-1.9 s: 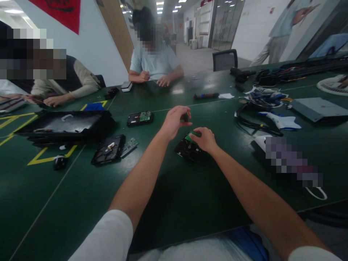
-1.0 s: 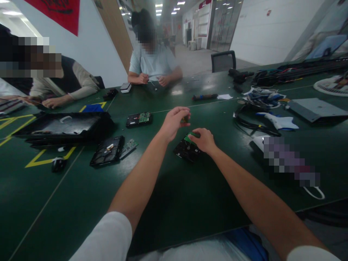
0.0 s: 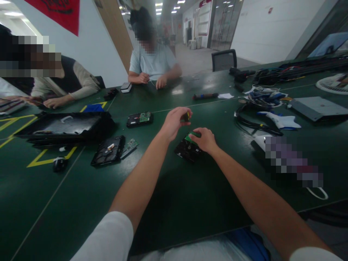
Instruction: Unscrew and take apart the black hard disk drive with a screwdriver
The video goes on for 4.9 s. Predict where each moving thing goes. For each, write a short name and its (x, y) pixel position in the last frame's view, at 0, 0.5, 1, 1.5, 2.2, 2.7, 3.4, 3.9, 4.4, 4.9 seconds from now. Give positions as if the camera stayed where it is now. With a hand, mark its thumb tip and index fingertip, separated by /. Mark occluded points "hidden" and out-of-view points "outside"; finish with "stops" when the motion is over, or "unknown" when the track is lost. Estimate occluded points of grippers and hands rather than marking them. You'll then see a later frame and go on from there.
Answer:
left hand: (188, 109)/(190, 111) (192, 112)/(189, 109) (185, 113)/(188, 106) (190, 115)/(184, 108) (186, 113)/(186, 105) stops

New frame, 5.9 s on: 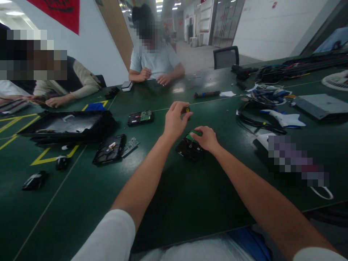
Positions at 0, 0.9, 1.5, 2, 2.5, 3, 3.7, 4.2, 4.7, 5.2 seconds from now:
left hand: (189, 112)/(189, 105) (186, 111)/(192, 103) (194, 111)/(191, 106) (194, 110)/(194, 109) (191, 107)/(194, 106) (190, 108)/(192, 107) (190, 108)/(192, 107) (193, 106)/(194, 110) (191, 105)/(193, 109) (190, 107)/(191, 110)

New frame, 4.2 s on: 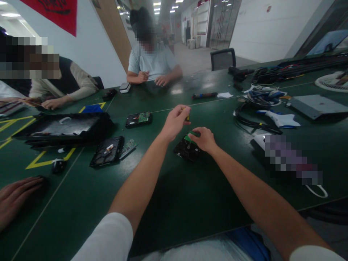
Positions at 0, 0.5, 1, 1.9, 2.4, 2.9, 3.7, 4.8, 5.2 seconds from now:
left hand: (190, 108)/(191, 111) (188, 107)/(190, 111) (187, 109)/(189, 112) (189, 110)/(191, 116) (188, 109)/(189, 113) (189, 109)/(189, 112) (186, 109)/(186, 112) (185, 109)/(187, 111) (184, 109)/(182, 111)

